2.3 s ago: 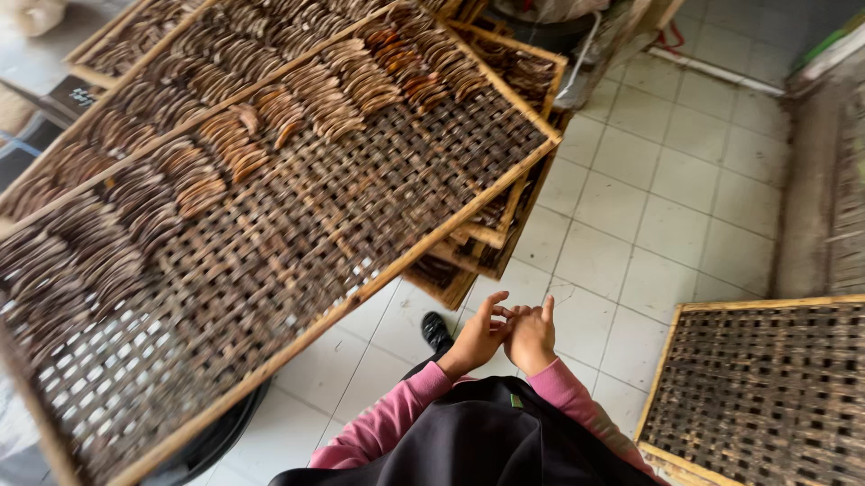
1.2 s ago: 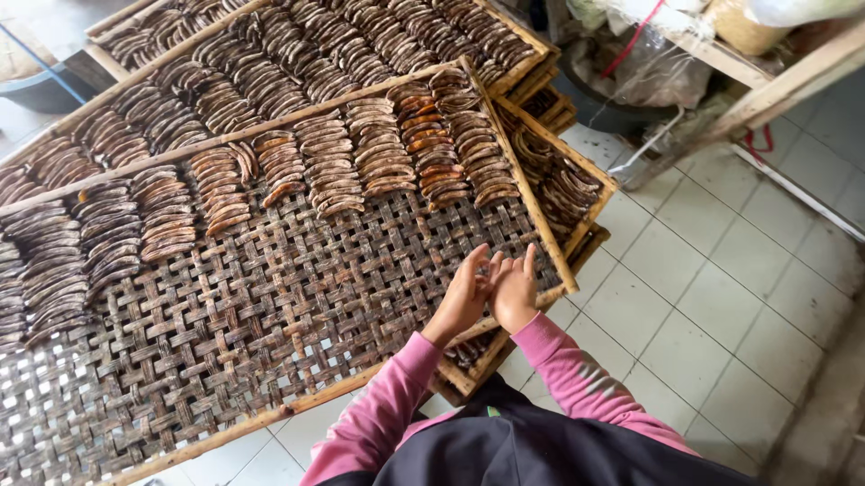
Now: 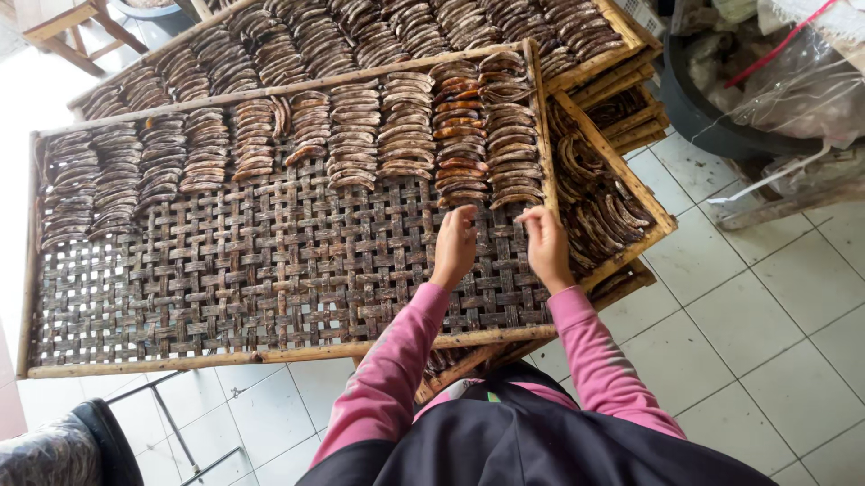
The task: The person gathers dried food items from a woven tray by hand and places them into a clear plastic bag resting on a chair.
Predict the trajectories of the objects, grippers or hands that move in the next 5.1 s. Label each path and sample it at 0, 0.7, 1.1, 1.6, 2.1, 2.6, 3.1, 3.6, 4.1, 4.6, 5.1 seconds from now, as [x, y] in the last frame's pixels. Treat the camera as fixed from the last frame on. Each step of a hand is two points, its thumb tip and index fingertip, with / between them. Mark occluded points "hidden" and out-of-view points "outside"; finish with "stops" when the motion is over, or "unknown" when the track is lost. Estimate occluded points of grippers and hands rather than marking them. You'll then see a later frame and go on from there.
bunch of dried banana strips: hidden hidden [447, 193] [468, 189] [488, 194] [423, 199] [454, 191] [485, 183] [433, 183] [452, 188] [456, 187]
bunch of dried banana strips: hidden [508, 198] [547, 186] [517, 190] [563, 193] [513, 189] [555, 223] [518, 186] [557, 200] [527, 190] [551, 183]
left hand: [473, 230]/[472, 210] [468, 206]/[483, 182] [448, 187]/[436, 159] [482, 192]/[470, 170] [496, 196]/[499, 178] [396, 181]/[406, 163] [485, 196]/[496, 183] [486, 186]/[488, 170] [419, 168]/[411, 147] [457, 178]/[442, 162] [482, 199]/[480, 180]
right hand: [528, 217]/[523, 219] [523, 198]/[522, 200] [535, 181]/[545, 175] [512, 197]/[513, 190] [545, 191]/[553, 180] [509, 192]/[508, 193] [554, 180]/[554, 184] [517, 190]/[518, 191] [544, 168]/[553, 171] [488, 190]/[484, 189] [565, 156]/[570, 154]

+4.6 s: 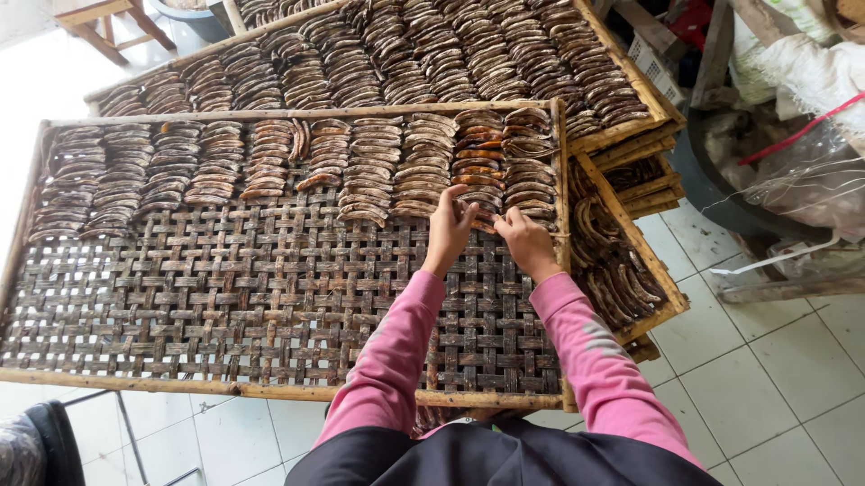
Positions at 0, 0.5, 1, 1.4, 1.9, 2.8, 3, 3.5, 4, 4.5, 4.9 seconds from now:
bunch of dried banana strips: [470, 216] [475, 215] [479, 215] [428, 236] [455, 223] [506, 197] [462, 204] [493, 197] [470, 208] [445, 219] [459, 202]
bunch of dried banana strips: [541, 229] [568, 227] [546, 222] [520, 220] [581, 230] [553, 213] [533, 211] [542, 210] [520, 217] [516, 219] [569, 217]
left hand: [476, 207]/[464, 189] [496, 231]/[497, 212] [472, 207]/[475, 190] [400, 203]/[408, 185] [512, 237]/[519, 196] [510, 204]/[509, 183] [444, 177]/[447, 159] [500, 202]/[485, 162] [503, 209]/[515, 179] [426, 191]/[426, 172] [482, 204]/[459, 175]
right hand: [504, 224]/[499, 222] [586, 204]/[591, 202] [531, 222]/[539, 212] [520, 217]/[511, 217] [587, 209]/[588, 200] [539, 210]/[547, 201] [523, 217]/[530, 205] [533, 205]/[537, 203] [515, 221]/[521, 214] [510, 220]/[514, 215] [570, 197]/[572, 195]

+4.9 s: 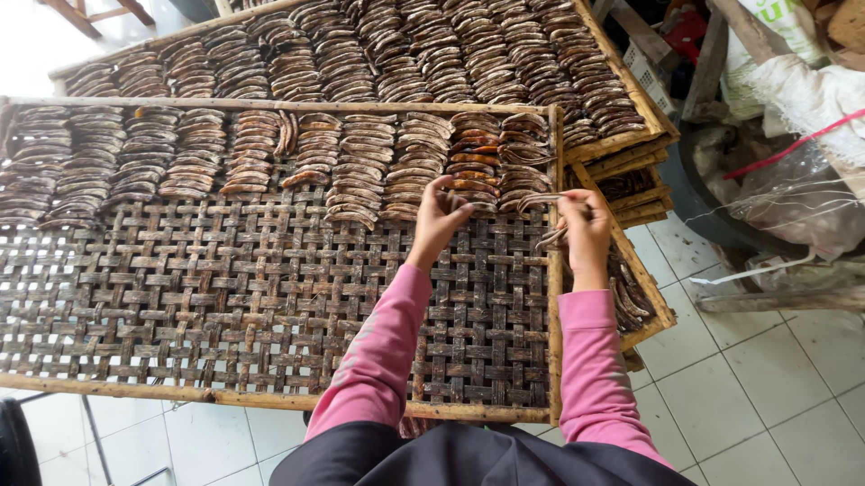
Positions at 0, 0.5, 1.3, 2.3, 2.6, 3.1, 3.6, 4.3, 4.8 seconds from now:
bunch of dried banana strips: [449, 204] [452, 218] [322, 337] outside outside outside outside outside outside
bunch of dried banana strips: [560, 220] [568, 233] [496, 255] outside outside outside outside outside outside
left hand: [472, 206]/[449, 176] [492, 214]/[507, 195] [297, 319]/[300, 293] outside outside outside outside outside outside
right hand: [561, 201]/[562, 198] [585, 196]/[587, 206] [485, 243]/[486, 235] outside outside outside outside outside outside

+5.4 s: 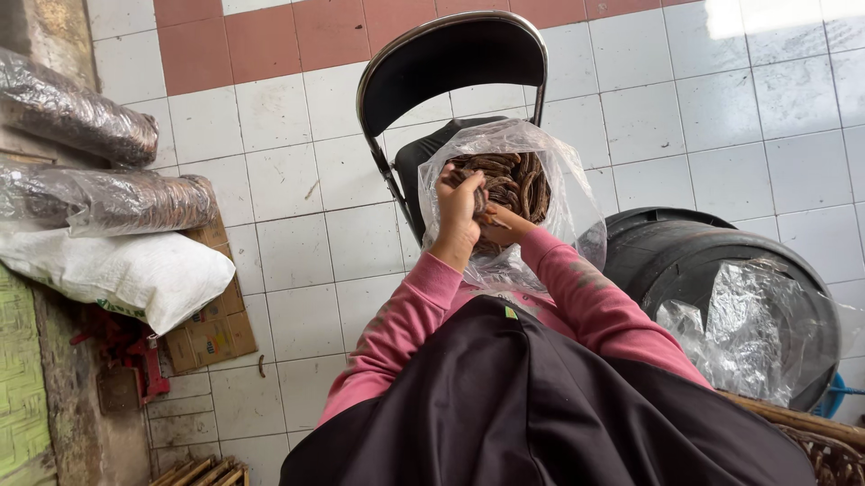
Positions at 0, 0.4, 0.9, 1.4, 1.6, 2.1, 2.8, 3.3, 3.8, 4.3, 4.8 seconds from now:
bunch of dried banana strips: [476, 196] [486, 195] [468, 207] [465, 206] [465, 208] [465, 204] [458, 213] [462, 210] [464, 207] [469, 204] [469, 194]
left hand: [481, 174]/[456, 165] [484, 170]/[466, 173] [455, 186]/[430, 193] [453, 186]/[432, 189] [453, 185]/[434, 189] [465, 195]/[456, 190] [445, 194]/[453, 197] [448, 191]/[453, 192] [448, 191]/[446, 191] [451, 192]/[450, 189] [475, 187]/[443, 176]
right hand: [474, 235]/[465, 213] [473, 217]/[470, 204] [485, 227]/[486, 210] [491, 219]/[486, 210] [493, 223]/[490, 209] [483, 201]/[477, 189] [493, 206]/[490, 202] [486, 215]/[475, 190] [502, 175]/[489, 181] [492, 207]/[485, 201] [477, 199]/[468, 190]

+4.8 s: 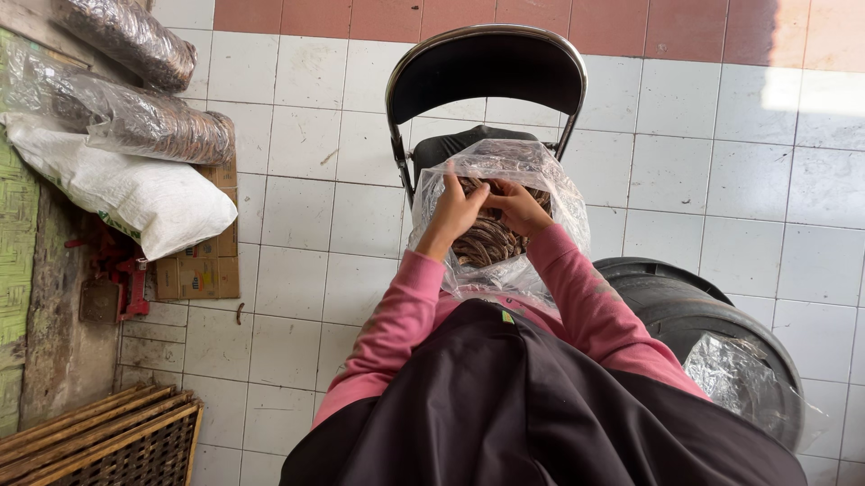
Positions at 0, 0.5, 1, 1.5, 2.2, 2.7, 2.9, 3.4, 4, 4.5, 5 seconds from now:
left hand: [483, 186]/[454, 165] [450, 220]/[411, 197] [448, 203]/[423, 180] [446, 201]/[418, 182] [447, 241]/[407, 203] [445, 242]/[408, 201] [444, 245]/[404, 206] [450, 246]/[407, 210] [559, 309]/[566, 270] [524, 474]/[561, 463] outside
right hand: [482, 197]/[476, 185] [466, 171]/[474, 162] [452, 191]/[457, 163] [469, 186]/[471, 165] [458, 173]/[449, 168] [456, 210]/[455, 201] [460, 209]/[450, 194] [465, 206]/[455, 182] [515, 266]/[516, 243] [551, 478]/[558, 466] outside

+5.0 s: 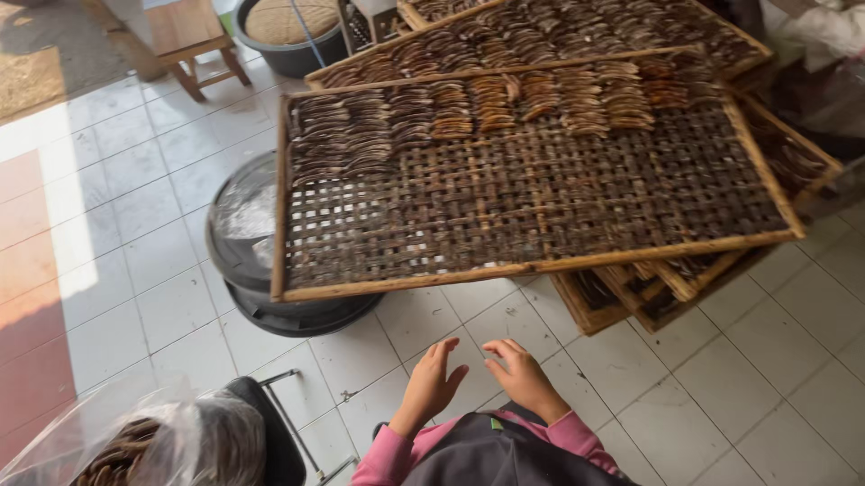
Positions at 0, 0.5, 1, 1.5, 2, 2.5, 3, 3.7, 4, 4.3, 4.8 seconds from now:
bunch of dried banana strips: hidden hidden hidden hidden [657, 58] [665, 36] [682, 71] [650, 34] [712, 3] [696, 32] [635, 38]
bunch of orange-brown dried banana strips: hidden hidden hidden hidden [635, 35] [635, 35] [595, 52] [588, 21] [605, 36] [604, 39] [592, 13]
left hand: [464, 367]/[453, 340] [579, 332]/[572, 300] [582, 250]/[584, 226] [560, 158]/[555, 134] [594, 149]/[585, 132] [625, 75]/[624, 50] [601, 75]/[620, 54] [591, 32]/[580, 28] [618, 61]/[621, 39] [610, 61]/[622, 49] [555, 27]/[557, 24]
right hand: [489, 364]/[488, 350] [601, 352]/[592, 338] [572, 289]/[571, 280] [582, 182]/[580, 173] [646, 72]/[647, 67] [678, 30]/[674, 35] [682, 46]/[680, 47] [633, 43]/[629, 46] outside [692, 4]/[694, 5] [630, 47]/[624, 42]

